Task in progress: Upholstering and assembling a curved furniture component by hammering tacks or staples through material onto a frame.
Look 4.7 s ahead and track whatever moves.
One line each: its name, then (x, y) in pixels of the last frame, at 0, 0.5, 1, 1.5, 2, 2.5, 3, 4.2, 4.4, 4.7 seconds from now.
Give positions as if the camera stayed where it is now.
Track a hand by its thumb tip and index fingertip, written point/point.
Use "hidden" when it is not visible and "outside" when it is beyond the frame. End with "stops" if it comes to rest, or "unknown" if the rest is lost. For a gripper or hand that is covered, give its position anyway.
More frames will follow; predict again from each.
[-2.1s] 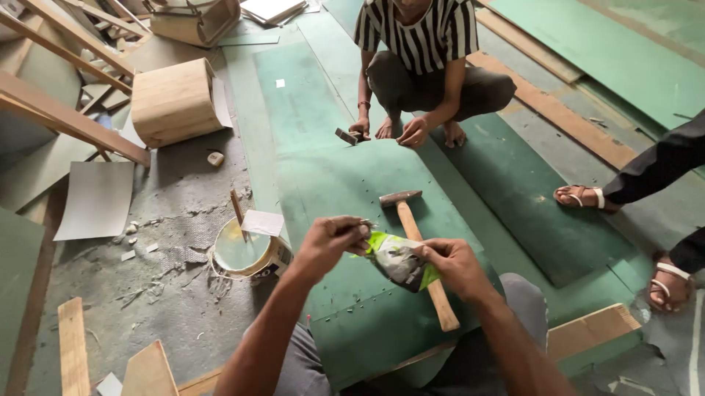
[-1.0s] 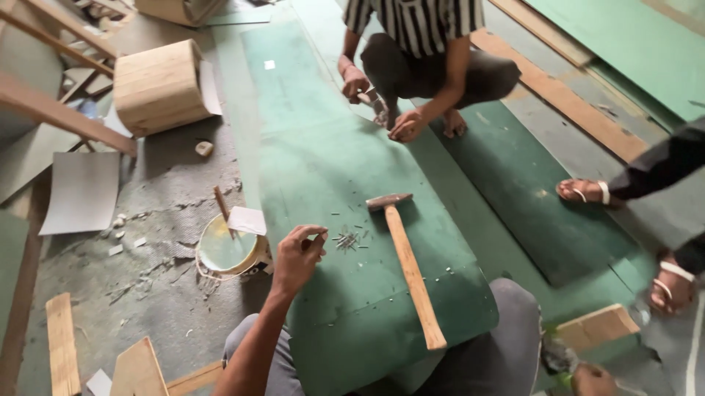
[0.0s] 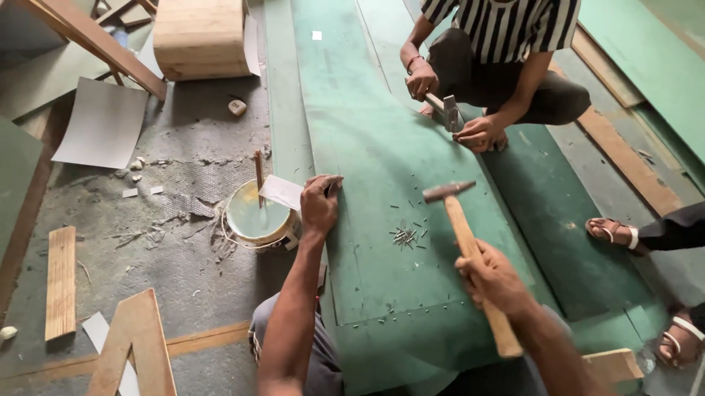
wooden-handled hammer: (474, 260) (405, 212) (419, 214) (420, 214) (418, 215) (393, 205) (381, 209) (373, 202) (372, 214) (375, 199)
left hand: (337, 182)/(339, 175) (335, 181)/(336, 176) (333, 179)/(332, 174) (332, 178)/(333, 174) (331, 177)/(331, 172) (332, 180)/(322, 164) (334, 180)/(324, 168) (319, 170)/(325, 188) stops
right hand: (463, 260)/(452, 248) (393, 215)/(394, 216) (397, 218)/(398, 206) (394, 221)/(396, 212) (392, 222)/(394, 212) (384, 210)/(381, 193) (375, 203)/(373, 188) stops

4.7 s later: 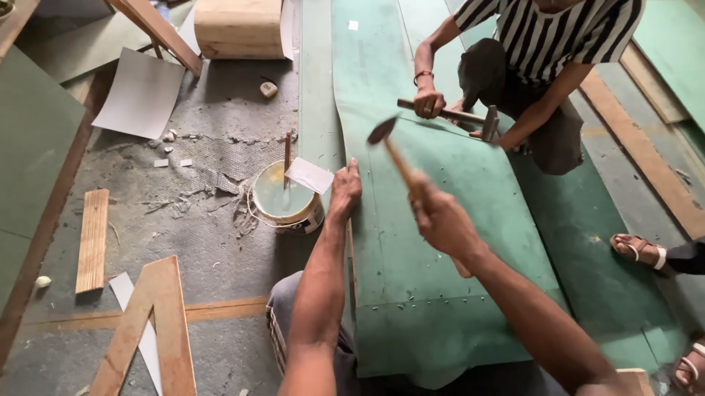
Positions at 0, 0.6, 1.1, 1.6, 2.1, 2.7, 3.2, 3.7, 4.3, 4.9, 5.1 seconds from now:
wooden-handled hammer: (416, 191) (410, 208) (479, 210) (470, 211) (473, 209) (471, 206) (429, 189) (412, 183) (412, 179) (413, 185) (411, 168)
left hand: (352, 158)/(358, 179) (348, 158)/(356, 183) (423, 226)/(411, 215) (416, 211)/(420, 204) (366, 155)/(369, 151) (363, 159)/(366, 157) (364, 158)/(368, 154) (366, 161)/(362, 153) (364, 165)/(352, 156) (353, 154)/(353, 169) (351, 156)/(354, 172)
right hand: (411, 201)/(409, 182) (405, 208)/(404, 188) (481, 201)/(471, 192) (471, 206)/(461, 196) (465, 203)/(459, 193) (463, 201)/(458, 188) (422, 194)/(421, 175) (405, 187)/(405, 172) (404, 182)/(404, 173) (407, 180)/(407, 173) (402, 176)/(403, 168)

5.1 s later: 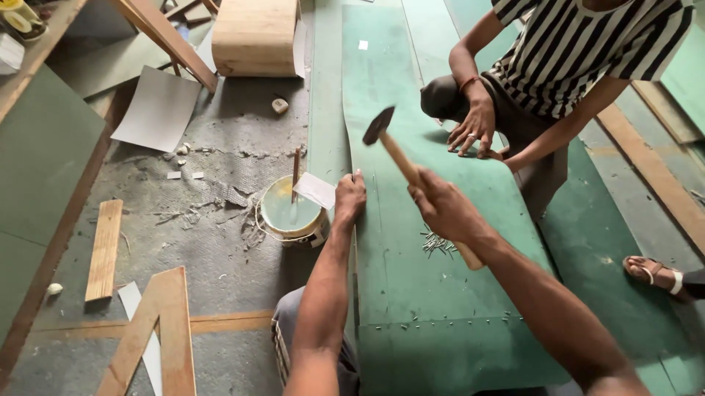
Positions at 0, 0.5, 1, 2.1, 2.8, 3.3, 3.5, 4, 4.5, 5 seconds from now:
wooden-handled hammer: (418, 184) (420, 203) (417, 191) (496, 231) (496, 232) (497, 230) (487, 229) (427, 190) (419, 168) (417, 185)
left hand: (358, 169)/(361, 185) (358, 169)/(362, 182) (358, 166)/(362, 178) (401, 208)/(403, 205) (370, 157)/(374, 152) (371, 158)/(372, 155) (370, 157)/(373, 156) (373, 159)/(372, 154) (373, 160)/(361, 148) (361, 158)/(357, 172)
right hand: (408, 191)/(410, 183) (412, 201)/(412, 189) (408, 197)/(408, 191) (494, 221)/(480, 214) (487, 225)/(482, 218) (482, 226)/(481, 222) (475, 225)/(473, 220) (416, 186)/(417, 185) (411, 168)/(416, 170) (410, 177)/(413, 179)

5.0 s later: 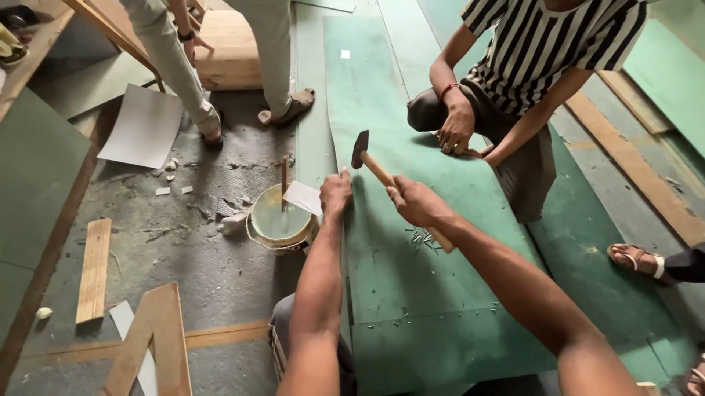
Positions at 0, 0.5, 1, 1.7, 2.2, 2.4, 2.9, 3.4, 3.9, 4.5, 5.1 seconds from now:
wooden-handled hammer: (399, 190) (398, 175) (405, 164) (400, 184) (446, 191) (504, 246) (513, 251) (556, 282) (547, 266) (537, 256) (524, 258)
curved wooden frame covered with green sheet: (430, 224) (430, 224) (430, 224) (430, 224) (430, 224) (430, 224) (430, 224) (432, 235) (432, 232) (431, 250) (433, 244)
left hand: (345, 167)/(342, 181) (343, 166)/(346, 181) (342, 165)/(346, 181) (340, 165)/(345, 182) (349, 164)/(346, 181) (357, 167)/(339, 160) (416, 222)/(410, 193) (370, 217)/(338, 198) (366, 213)/(344, 196) (357, 200)/(334, 190) (351, 205)/(338, 193)
right hand: (391, 183)/(395, 185) (390, 172)/(394, 175) (397, 170)/(398, 170) (387, 176)/(394, 180) (440, 188)/(436, 201) (499, 242)/(483, 241) (500, 249)/(496, 242) (549, 273)/(547, 263) (533, 262)/(540, 265) (522, 249)/(530, 249) (511, 251)/(521, 251)

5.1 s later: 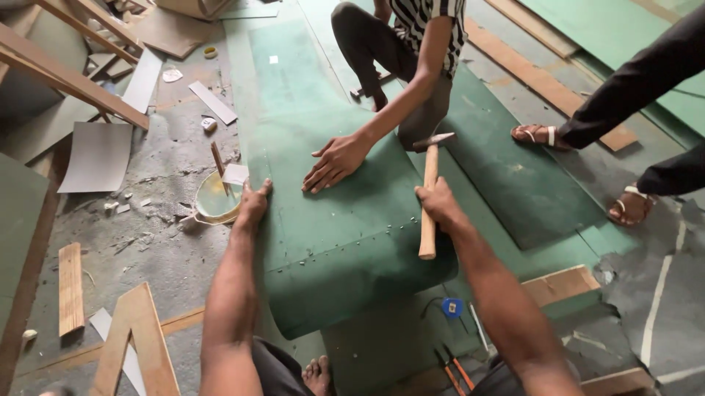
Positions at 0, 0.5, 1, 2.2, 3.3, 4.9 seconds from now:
bunch of small nails: (322, 178) (322, 178) (322, 173) hidden hidden (316, 202)
left hand: (269, 179)/(258, 172) (315, 207)/(292, 182) (341, 186)/(305, 153) (313, 192)/(331, 176) (313, 180)/(317, 181) (287, 332)/(290, 325)

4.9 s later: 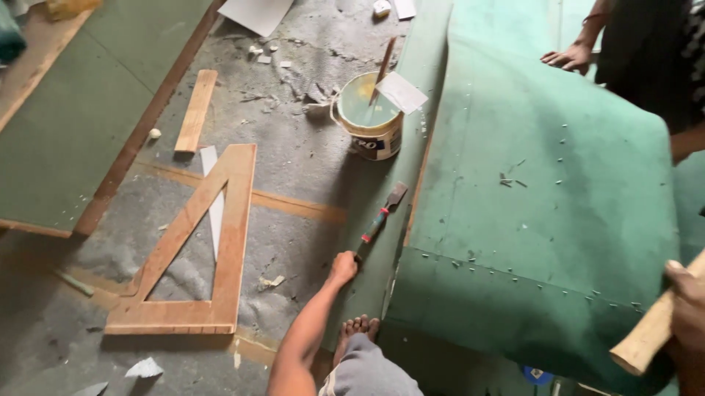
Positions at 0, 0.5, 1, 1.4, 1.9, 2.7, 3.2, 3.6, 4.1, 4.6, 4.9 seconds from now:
wooden-handled hammer: hidden (675, 272) (666, 258) (642, 246) (648, 243) (654, 263) (683, 275) (665, 263) (659, 252) (652, 253) (638, 246)
curved wooden frame covered with green sheet: hidden (515, 199) (525, 190) (523, 191) (525, 193) (528, 198) (536, 207) (524, 208) (526, 203) (527, 209) (509, 208)
left hand: (356, 264)/(360, 258) (357, 202)/(359, 193) (503, 180)/(511, 160) (493, 187)/(491, 187) (504, 176)/(512, 173) (362, 211)/(353, 208) (357, 243)/(356, 243) (368, 224)/(366, 217) (494, 188)/(481, 176) (477, 173)/(468, 174) (412, 137)/(402, 134)

